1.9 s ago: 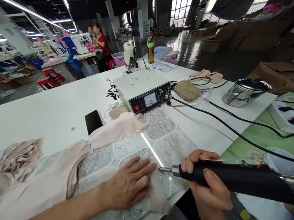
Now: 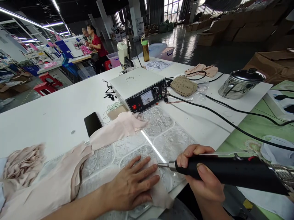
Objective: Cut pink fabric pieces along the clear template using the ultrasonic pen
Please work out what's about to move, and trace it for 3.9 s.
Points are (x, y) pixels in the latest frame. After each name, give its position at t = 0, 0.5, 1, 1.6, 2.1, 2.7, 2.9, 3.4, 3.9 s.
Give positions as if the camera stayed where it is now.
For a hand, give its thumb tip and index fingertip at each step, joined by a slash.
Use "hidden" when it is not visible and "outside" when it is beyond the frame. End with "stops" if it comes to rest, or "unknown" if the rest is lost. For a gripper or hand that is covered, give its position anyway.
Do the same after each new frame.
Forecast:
black ultrasonic cutting pen: (226, 171) (223, 169) (231, 177) (234, 177) (228, 177) (225, 175) (230, 178) (229, 180) (227, 178)
thin pale pink fabric piece: (135, 183) (135, 182) (135, 182) (137, 172) (136, 175) (136, 173) (136, 176) stops
left hand: (152, 201)/(160, 179) (151, 199)/(158, 176) (151, 199)/(157, 174) (146, 186)/(154, 168) (145, 190)/(155, 172) (145, 191)/(154, 171) (145, 197)/(154, 172) (149, 208)/(157, 179) (149, 210)/(157, 180)
right hand: (200, 163)/(197, 156) (194, 161)/(193, 158) (202, 168)/(201, 163) (203, 168)/(201, 162) (198, 168)/(197, 163) (200, 168)/(197, 163) (205, 170)/(202, 164) (205, 172)/(201, 166) (202, 172)/(199, 164)

